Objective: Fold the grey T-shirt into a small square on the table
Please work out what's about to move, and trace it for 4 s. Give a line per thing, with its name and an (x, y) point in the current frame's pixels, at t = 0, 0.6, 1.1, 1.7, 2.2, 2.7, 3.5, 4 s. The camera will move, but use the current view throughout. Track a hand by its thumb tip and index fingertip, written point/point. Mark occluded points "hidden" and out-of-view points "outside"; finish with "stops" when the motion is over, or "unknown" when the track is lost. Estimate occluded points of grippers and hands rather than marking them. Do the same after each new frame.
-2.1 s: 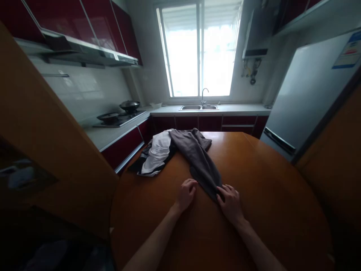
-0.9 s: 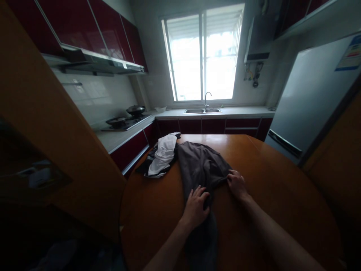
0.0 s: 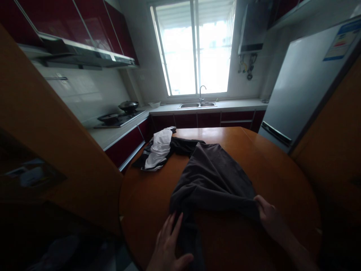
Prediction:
grey T-shirt: (212, 181) (237, 187) (238, 188) (239, 189) (235, 189) (236, 186) (234, 180) (241, 149)
black and white garment: (161, 148) (161, 148) (169, 143) (167, 145) stops
left hand: (186, 253)/(182, 215) (207, 210)/(213, 195) (198, 151)/(200, 143) (176, 124)/(175, 121) (191, 182)/(192, 182) (202, 230)/(211, 217) (188, 144)/(187, 141) (217, 147)/(220, 145)
right hand: (257, 203)/(251, 205) (293, 221)/(286, 220) (289, 221)/(286, 220) (290, 223)/(287, 221) (289, 221)/(285, 220) (288, 220)/(284, 217) (268, 198)/(264, 197) (266, 158)/(269, 157)

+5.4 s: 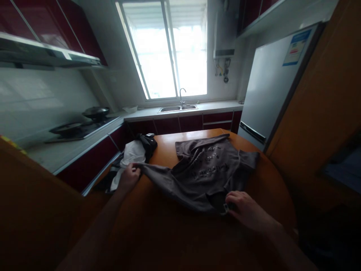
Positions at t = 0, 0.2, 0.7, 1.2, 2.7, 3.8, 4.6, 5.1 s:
grey T-shirt: (208, 172) (204, 174) (205, 173) (207, 195) (205, 189) (199, 187) (200, 179) (199, 181)
left hand: (139, 167)/(139, 163) (142, 185)/(143, 177) (190, 213)/(194, 215) (183, 225)/(188, 226) (180, 145)/(177, 145) (175, 145)/(173, 142) (181, 193)/(186, 182) (197, 226)/(199, 205)
right hand: (232, 209)/(226, 206) (235, 191)/(230, 186) (244, 186)/(246, 179) (259, 193)/(268, 184) (231, 142)/(232, 140) (212, 139)/(216, 135) (227, 178)/(222, 171) (227, 203)/(226, 191)

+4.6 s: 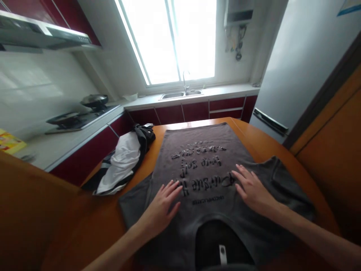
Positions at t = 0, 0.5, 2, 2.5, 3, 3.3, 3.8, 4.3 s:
grey T-shirt: (203, 184) (201, 189) (192, 197) (194, 195) (193, 200) (193, 212) (197, 193) (195, 200)
left hand: (177, 202)/(184, 188) (196, 253)/(200, 221) outside/(165, 261) outside/(174, 270) outside outside (189, 244)/(197, 246) (198, 241)/(208, 230)
right hand: (238, 184)/(231, 173) (238, 221)/(237, 201) (249, 226)/(243, 214) (258, 262)/(251, 249) outside (266, 262)/(256, 251) (330, 209)/(346, 205) (281, 230)/(288, 213)

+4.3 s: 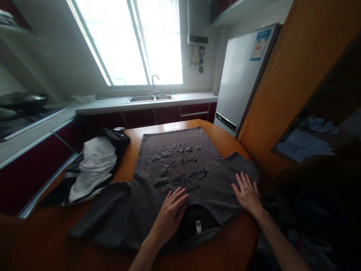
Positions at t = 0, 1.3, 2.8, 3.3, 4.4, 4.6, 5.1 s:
left hand: (183, 205)/(190, 195) (154, 202)/(151, 190) (133, 243)/(138, 225) (141, 259)/(148, 248) (172, 253)/(177, 254) (172, 257)/(177, 261) (140, 240)/(145, 229)
right hand: (233, 184)/(236, 175) (200, 185)/(200, 174) (203, 192)/(201, 181) (228, 220)/(225, 215) (227, 225)/(223, 225) (227, 227)/(224, 229) (233, 213)/(224, 205)

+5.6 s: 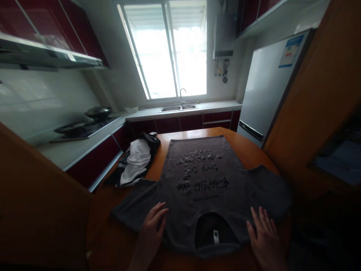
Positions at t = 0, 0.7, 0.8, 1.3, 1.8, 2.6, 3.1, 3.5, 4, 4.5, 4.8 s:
grey T-shirt: (202, 188) (202, 188) (202, 188) (202, 188) (202, 188) (202, 188) (202, 188) (202, 188) (202, 188) (202, 188) (199, 181)
left hand: (164, 216)/(169, 210) (223, 196)/(228, 190) (231, 194)/(236, 188) (249, 178)/(248, 170) (245, 173)/(247, 169) (255, 188)/(250, 174) (257, 188)/(251, 173) (256, 188)/(251, 173) (256, 188)/(251, 173) (257, 189)/(252, 174) (254, 185)/(251, 174)
right hand: (249, 224)/(252, 210) (258, 223)/(260, 210) (257, 223)/(260, 210) (260, 225)/(260, 208) (260, 225)/(260, 208) (263, 226)/(262, 207) (263, 224)/(262, 209) (267, 226)/(265, 210) (269, 235)/(261, 217) (273, 230)/(264, 215) (301, 198)/(294, 195)

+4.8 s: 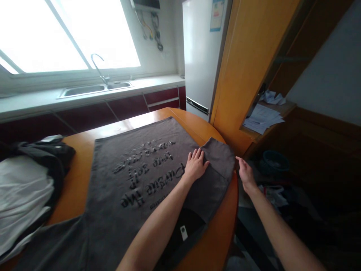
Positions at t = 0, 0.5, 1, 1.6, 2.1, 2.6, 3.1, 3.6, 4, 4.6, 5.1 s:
left hand: (209, 161)/(204, 151) (205, 158)/(204, 150) (197, 144)/(196, 145) (206, 166)/(208, 161) (189, 160)/(189, 150) (190, 170)/(191, 163) (188, 175)/(191, 167) (187, 170)/(191, 163) (187, 171)/(190, 163) (187, 171)/(189, 167) (186, 170)/(189, 163)
right hand: (240, 158)/(236, 157) (247, 150)/(235, 150) (205, 184)/(199, 175) (226, 175)/(221, 171) (224, 175)/(220, 170) (225, 175)/(221, 169) (225, 171)/(219, 164) (198, 149)/(196, 148) (200, 144)/(199, 147) (206, 175)/(205, 161) (207, 149)/(206, 141)

